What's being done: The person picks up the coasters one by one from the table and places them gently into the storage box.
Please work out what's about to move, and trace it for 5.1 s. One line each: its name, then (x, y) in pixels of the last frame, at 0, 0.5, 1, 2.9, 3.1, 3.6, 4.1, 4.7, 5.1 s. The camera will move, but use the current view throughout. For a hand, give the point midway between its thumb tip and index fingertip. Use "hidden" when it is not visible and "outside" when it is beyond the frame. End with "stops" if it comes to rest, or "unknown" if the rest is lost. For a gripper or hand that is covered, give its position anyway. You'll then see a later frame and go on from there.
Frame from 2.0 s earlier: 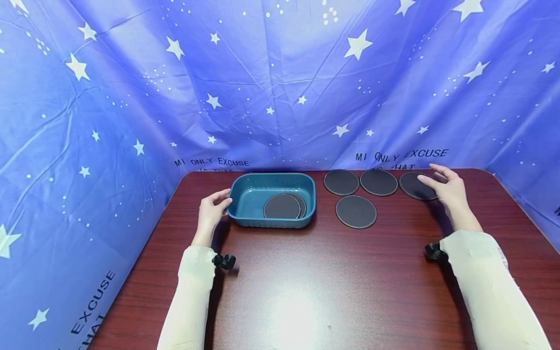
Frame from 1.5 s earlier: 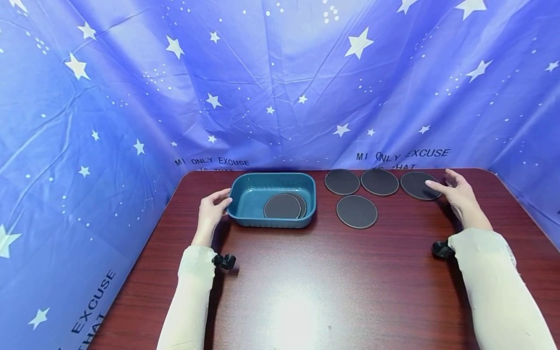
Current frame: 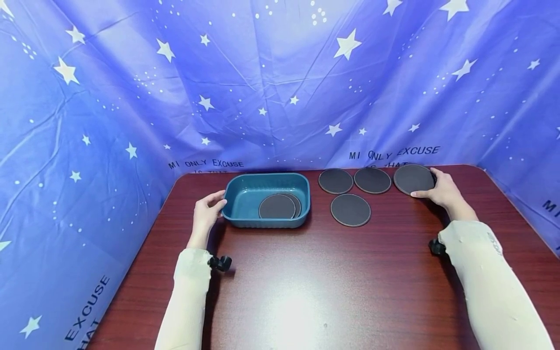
round dark gray coaster: (414, 180) (417, 179) (416, 180) (406, 180) (400, 181) (388, 184) (378, 187) (367, 187) (359, 187)
right hand: (429, 181) (433, 180) (437, 182) (429, 181) (426, 182) (413, 185) (403, 187) (391, 187) (384, 185)

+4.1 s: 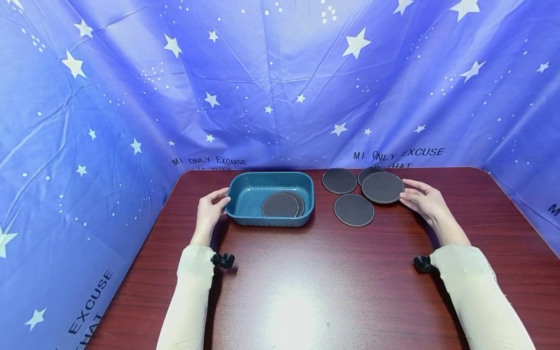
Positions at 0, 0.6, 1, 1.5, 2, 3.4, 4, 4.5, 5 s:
round dark gray coaster: (383, 188) (372, 188) (364, 188) (354, 185) (341, 182) (310, 175) (291, 185) (283, 199) (281, 203)
right hand: (408, 187) (396, 187) (389, 186) (378, 184) (364, 179) (333, 169) (309, 175) (297, 185) (294, 188)

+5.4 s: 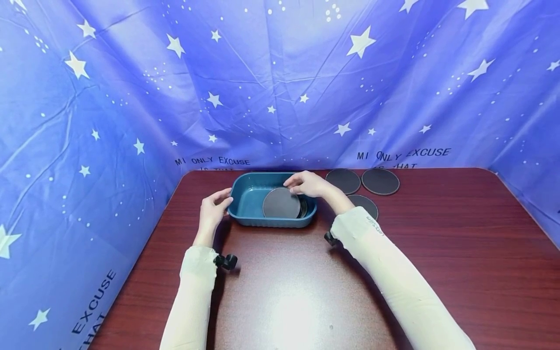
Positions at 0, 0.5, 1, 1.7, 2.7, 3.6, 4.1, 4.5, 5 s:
right hand: (291, 189) (285, 193) (287, 194) (305, 191) (353, 190) (392, 169) (397, 170) (394, 178) (390, 182)

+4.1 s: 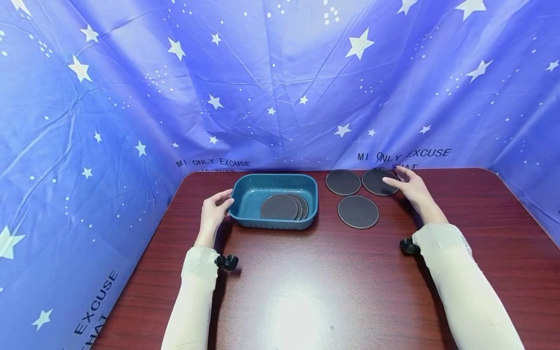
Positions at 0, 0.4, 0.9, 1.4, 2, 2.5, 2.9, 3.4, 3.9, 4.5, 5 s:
round dark gray coaster: (381, 182) (381, 182) (379, 181) (379, 181) (378, 181) (378, 180) (377, 177) (373, 176) (361, 176) (341, 180) (321, 183)
right hand: (397, 171) (395, 179) (391, 182) (388, 181) (397, 182) (399, 181) (400, 179) (396, 176) (385, 175) (364, 178) (344, 179)

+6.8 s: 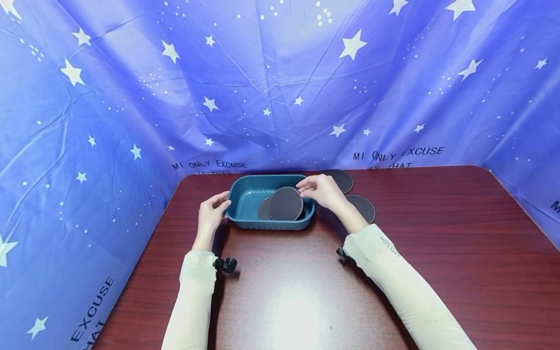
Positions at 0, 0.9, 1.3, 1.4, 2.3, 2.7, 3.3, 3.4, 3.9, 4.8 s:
right hand: (303, 191) (312, 190) (326, 188) (330, 188) (364, 197) (367, 205) (365, 207) (365, 208) (363, 210) (368, 202)

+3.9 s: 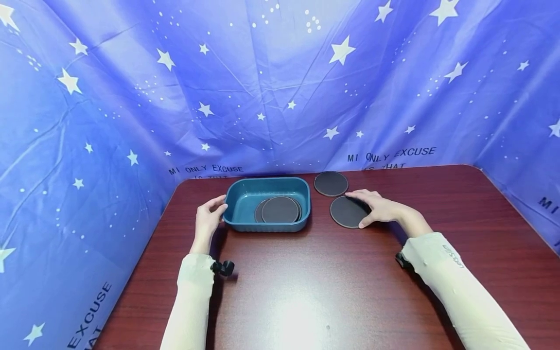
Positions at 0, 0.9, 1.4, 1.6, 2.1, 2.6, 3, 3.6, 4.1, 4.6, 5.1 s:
round dark gray coaster: (350, 212) (345, 205) (343, 207) (343, 206) (341, 198) (335, 190) (325, 187) (300, 187) (282, 192) (276, 207) (273, 209)
right hand: (357, 211) (362, 202) (364, 197) (364, 196) (361, 189) (357, 182) (347, 179) (319, 177) (300, 179) (286, 191) (283, 193)

